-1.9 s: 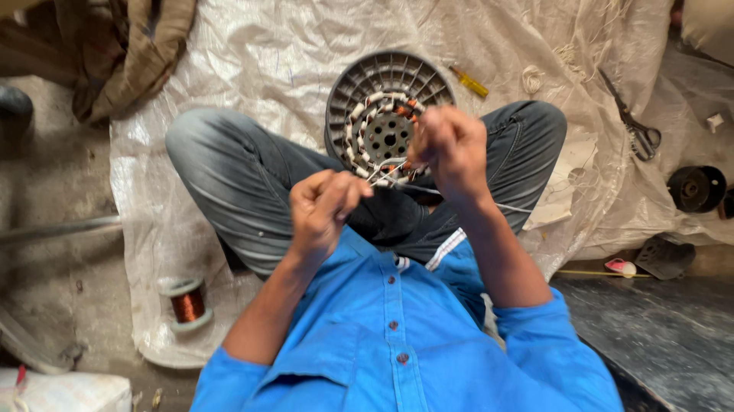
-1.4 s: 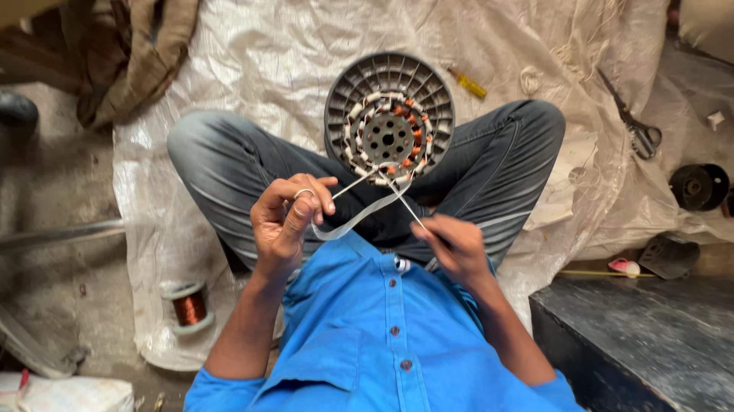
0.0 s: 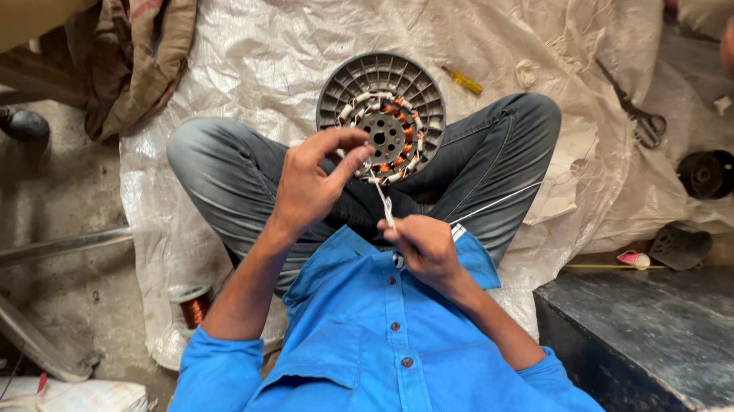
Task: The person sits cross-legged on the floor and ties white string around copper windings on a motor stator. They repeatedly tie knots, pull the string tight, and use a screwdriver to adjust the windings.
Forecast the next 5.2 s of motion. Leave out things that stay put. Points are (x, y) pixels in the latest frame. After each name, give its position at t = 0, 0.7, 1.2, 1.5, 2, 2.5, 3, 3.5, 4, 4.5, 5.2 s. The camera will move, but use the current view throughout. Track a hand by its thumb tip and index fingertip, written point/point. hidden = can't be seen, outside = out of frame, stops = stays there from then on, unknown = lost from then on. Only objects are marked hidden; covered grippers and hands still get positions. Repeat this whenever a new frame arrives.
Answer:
white string: (387, 206) (375, 234) (379, 234) (378, 234) (450, 178) (387, 108) (410, 190) (376, 225) (378, 229) (391, 254) (396, 247)
left hand: (363, 153)/(363, 140) (370, 186)/(373, 160) (372, 183)/(374, 161) (370, 183)/(372, 161) (376, 180)/(370, 157) (377, 182)/(371, 162) (373, 179)/(365, 158) (368, 186)/(364, 164) (23, 63)/outside (393, 251)/(401, 234) (405, 262)/(406, 233)
right hand: (386, 237)/(384, 228) (388, 317)/(374, 305) (384, 325)/(382, 321) (374, 334)/(383, 325) (477, 191)/(454, 167) outside/(379, 28) (485, 195)/(460, 211) (404, 277)/(395, 293) (408, 273)/(395, 287) (422, 273)/(421, 268) (406, 256)/(407, 249)

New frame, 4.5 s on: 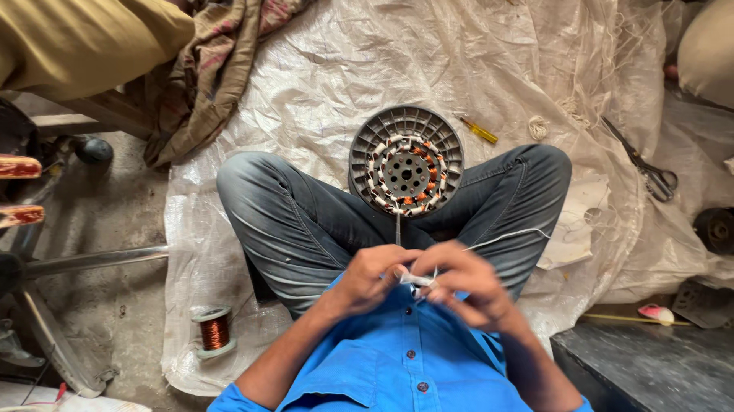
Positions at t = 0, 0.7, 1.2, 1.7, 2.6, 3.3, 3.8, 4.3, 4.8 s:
white string: (411, 276) (416, 269) (375, 203) (370, 238) (309, 213) (306, 207) (323, 205) (303, 208) (301, 202)
left hand: (412, 274)/(420, 258) (424, 285)/(426, 257) (259, 204)/(254, 194) (339, 257)/(345, 261) (172, 199)/(201, 204) (387, 261)/(387, 260) (328, 213)/(348, 226) (376, 267)/(376, 263) (416, 275)/(411, 253)
right hand: (440, 294)/(439, 291) (425, 279)/(426, 272) (548, 206)/(550, 204) (455, 248)/(455, 238) (479, 236)/(477, 226) (460, 249)/(454, 234) (678, 240)/(685, 216) (660, 255)/(669, 211) (405, 334)/(405, 241)

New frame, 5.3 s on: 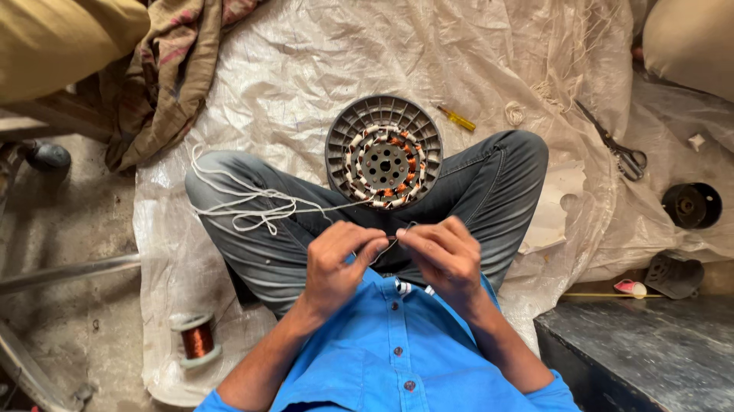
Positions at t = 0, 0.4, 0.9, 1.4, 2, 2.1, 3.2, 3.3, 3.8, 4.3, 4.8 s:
white string: (275, 206) (271, 206) (268, 202) (264, 204) (263, 205) (262, 206) (303, 211) (301, 211) (310, 210) (379, 197) (385, 214)
left hand: (383, 241)/(380, 235) (379, 218)/(374, 216) (369, 204)/(361, 196) (360, 200)/(363, 188) (375, 208)/(377, 198) (378, 207)/(376, 197) (407, 296)/(417, 294) (400, 285)/(413, 281) (393, 253)/(391, 243) (387, 244)/(383, 236) (401, 252)/(398, 239)
right hand: (403, 242)/(399, 229) (400, 207)/(408, 201) (400, 186)/(405, 186) (395, 179)/(396, 173) (387, 178)/(388, 167) (388, 177)/(387, 161) (403, 275)/(398, 261) (415, 267)/(411, 257) (580, 182)/(594, 182) (653, 209)/(641, 206) (438, 247)/(434, 230)

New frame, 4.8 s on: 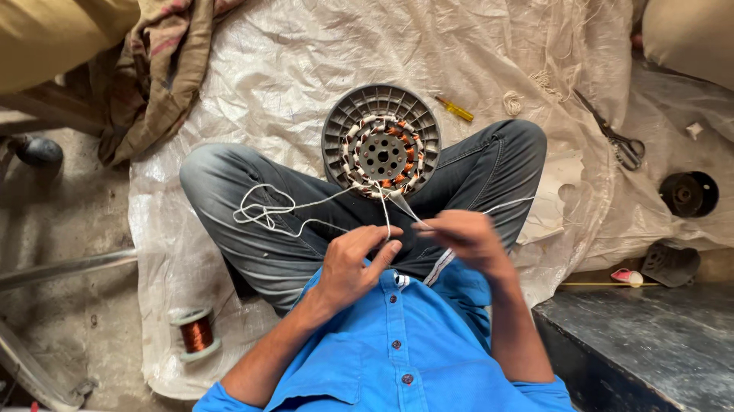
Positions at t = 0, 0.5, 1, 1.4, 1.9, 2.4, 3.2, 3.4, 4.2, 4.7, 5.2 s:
white string: (384, 206) (389, 213) (441, 186) (393, 222) (448, 187) (422, 236) (482, 212) (458, 187) (455, 211) (447, 218) (482, 171)
left hand: (400, 245)/(397, 231) (402, 247)/(401, 233) (391, 249)/(392, 238) (414, 273)/(416, 254) (375, 200)/(377, 186) (385, 201)/(378, 163) (381, 196)/(376, 166) (381, 196)/(379, 173) (370, 208)/(370, 177) (374, 199)/(369, 176) (378, 196)/(372, 174)
right hand: (437, 240)/(433, 223) (494, 202)/(512, 175) (681, 187)/(680, 185) (436, 221)/(435, 203) (534, 193)/(527, 191) (502, 298)/(483, 286) (654, 208)/(644, 209) (520, 189)/(539, 178) (434, 240)/(421, 247) (399, 252)/(400, 261) (404, 104)/(402, 131)

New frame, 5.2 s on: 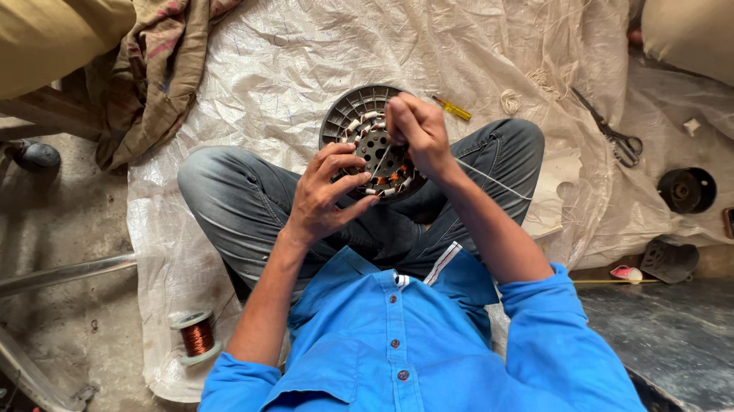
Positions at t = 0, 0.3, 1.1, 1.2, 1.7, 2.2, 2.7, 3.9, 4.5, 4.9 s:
white string: (476, 173) (416, 178) (436, 241) stops
yellow-handled screwdriver: (454, 109) (454, 109) (435, 100) (433, 101) (439, 110) (442, 182) (404, 200) (397, 184) (408, 196) (400, 193)
left hand: (373, 200)/(366, 178) (375, 203)/(364, 182) (374, 200)/(371, 192) (370, 200)/(368, 193) (371, 203)/(358, 172) (388, 203)/(362, 169) (396, 199)/(365, 173) (395, 193)/(368, 172) (387, 195)/(365, 167) (385, 197)/(364, 169)
right hand: (396, 109)/(395, 135) (436, 157)/(439, 178) (439, 121)/(446, 107) (437, 116)/(445, 100) (435, 98)/(440, 90) (429, 183)/(430, 165) (414, 216)/(411, 196) (401, 204)/(402, 185) stops

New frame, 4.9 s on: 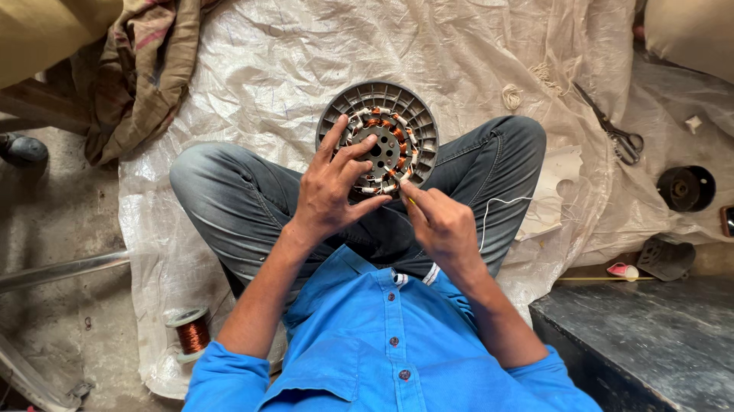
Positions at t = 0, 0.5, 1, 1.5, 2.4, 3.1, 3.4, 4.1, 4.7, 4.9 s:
white string: (485, 217) (485, 217) (485, 217) (400, 234) (420, 254) (348, 204) (335, 187) (301, 191) (296, 195) (284, 195)
yellow-handled screwdriver: (408, 197) (468, 131) (462, 116) stops
left hand: (387, 197)/(367, 169) (371, 206)/(358, 176) (373, 203)/(354, 168) (344, 188)/(354, 171) (392, 272)/(391, 264) (197, 211)/(217, 215) (292, 223)/(265, 194) (214, 185)/(170, 161) (129, 175)/(130, 171) (307, 209)/(282, 181)
right hand: (405, 202)/(404, 183) (458, 137)/(465, 121) (398, 224)/(404, 207) (407, 253)/(397, 253) (504, 230)/(505, 226) (482, 197)/(478, 192) (446, 218)/(445, 213) (447, 220)/(451, 210) (476, 202)/(478, 194) (422, 231)/(422, 221)

